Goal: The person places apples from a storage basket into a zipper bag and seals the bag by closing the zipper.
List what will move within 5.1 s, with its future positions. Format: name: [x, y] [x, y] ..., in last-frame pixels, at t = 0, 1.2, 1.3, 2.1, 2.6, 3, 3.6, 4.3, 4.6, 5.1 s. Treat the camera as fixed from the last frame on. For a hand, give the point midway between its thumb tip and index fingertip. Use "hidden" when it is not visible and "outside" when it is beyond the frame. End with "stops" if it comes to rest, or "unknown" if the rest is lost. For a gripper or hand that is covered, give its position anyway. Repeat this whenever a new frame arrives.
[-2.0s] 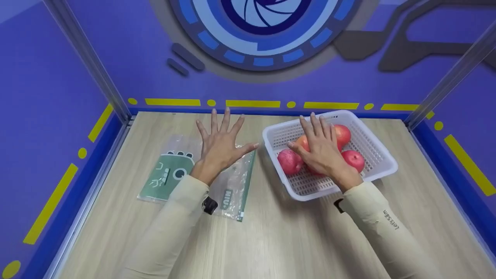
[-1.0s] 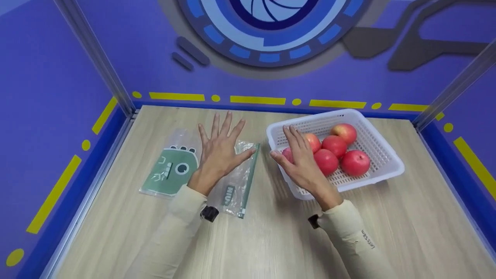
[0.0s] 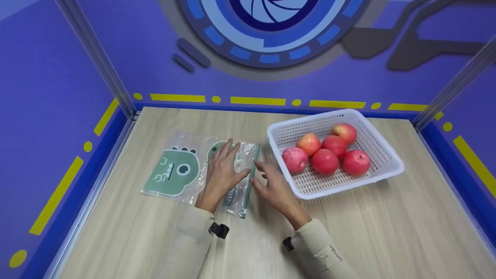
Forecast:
clear zipper bag with green dinosaur print: [201, 172] [203, 171] [203, 172] [205, 169] [213, 159] [223, 154] [234, 155] [236, 151] [227, 153] [223, 151]
left hand: [247, 159] [251, 182] [249, 183] [243, 174] [234, 152] [223, 141] [214, 133] [224, 141] [223, 141] [228, 143]
right hand: [256, 173] [259, 178] [259, 178] [253, 172] [256, 154] [270, 145] [283, 145] [284, 145] [281, 146] [293, 153]

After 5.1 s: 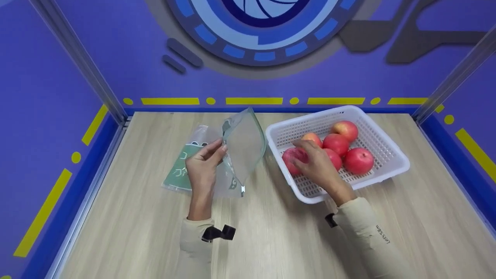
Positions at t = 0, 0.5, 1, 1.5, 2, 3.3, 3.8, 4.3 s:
clear zipper bag with green dinosaur print: [221, 157] [220, 157] [219, 157] [220, 158] [218, 159] [220, 161] [223, 160] [228, 164]
mottled pink apple: [294, 160] [293, 159] [293, 157] [284, 140] [261, 145] [204, 169] [207, 170] [219, 173]
left hand: [226, 147] [226, 147] [227, 147] [229, 148] [233, 147] [195, 141] [203, 142] [226, 146]
right hand: [295, 155] [294, 161] [295, 160] [288, 144] [266, 148] [268, 146] [274, 144] [293, 140]

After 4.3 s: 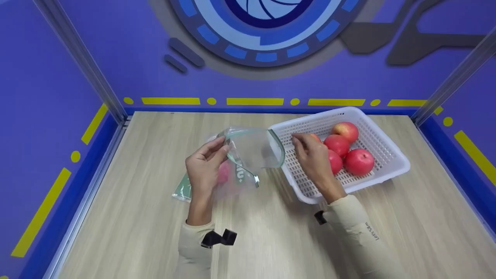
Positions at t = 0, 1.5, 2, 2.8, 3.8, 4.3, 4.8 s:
orange-red apple: [312, 141] [308, 150] [307, 152] [303, 140] [284, 147] [276, 154] [277, 156]
left hand: [228, 146] [233, 146] [233, 146] [238, 144] [239, 144] [243, 145] [246, 146]
right hand: [295, 141] [311, 147] [312, 150] [310, 139] [291, 145] [281, 152] [279, 155]

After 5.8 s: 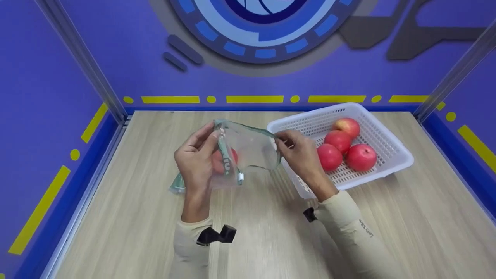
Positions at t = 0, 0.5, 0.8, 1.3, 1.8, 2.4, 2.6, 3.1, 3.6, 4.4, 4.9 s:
clear zipper bag with green dinosaur print: [230, 157] [231, 148] [238, 149] [240, 156] stops
deep red apple: [329, 157] [329, 157] [329, 157] [329, 157] [329, 157] [327, 158] [326, 158] [324, 157] [321, 155] [314, 135] [310, 135]
left hand: [219, 132] [210, 132] [221, 135] [237, 137] [246, 139] stops
right hand: [277, 142] [275, 113] [278, 119] [291, 132] [316, 138] [322, 152] [322, 155] [321, 158] [319, 152] [316, 132] [312, 133]

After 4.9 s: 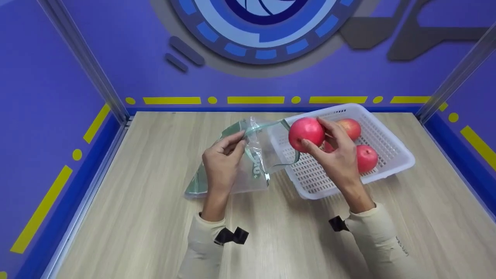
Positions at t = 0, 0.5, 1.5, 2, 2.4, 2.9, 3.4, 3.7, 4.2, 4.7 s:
clear zipper bag with green dinosaur print: [241, 157] [242, 158] [241, 159] [236, 155] [233, 146] [223, 121] [231, 130] [243, 137] [242, 143] [241, 143]
mottled pink apple: hidden hidden hidden [226, 181] [217, 175] [208, 161] [208, 157] hidden hidden hidden
orange-red apple: hidden hidden hidden [228, 159] [218, 151] [214, 139] [211, 135] hidden hidden hidden
deep red apple: [306, 135] [289, 147] [237, 175] [235, 173] [237, 162] [232, 150] [231, 148] [230, 148] hidden hidden
left hand: [247, 140] [251, 141] [245, 139] [229, 135] [213, 113] [192, 60] [213, 99] [236, 122] [239, 136] [238, 137]
right hand: [312, 134] [294, 146] [292, 152] [283, 136] [285, 117] [274, 94] [283, 114] [290, 122] [299, 132] [335, 133]

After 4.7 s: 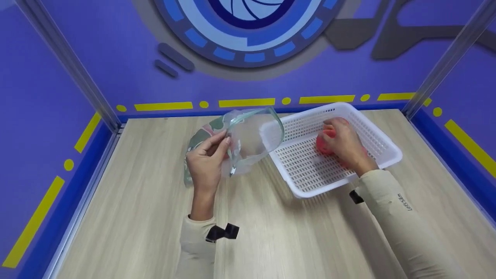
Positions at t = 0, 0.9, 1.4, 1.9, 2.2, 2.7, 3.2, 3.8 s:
red apple: [327, 142] [324, 144] [319, 146] [308, 129] [298, 122] [277, 130] [270, 141] [269, 142]
left hand: [230, 139] [231, 140] [230, 139] [231, 139] [233, 140] [239, 141] [250, 144] [244, 142]
right hand: [324, 132] [322, 143] [318, 143] [312, 129] [303, 122] [282, 131] [271, 143] [275, 139]

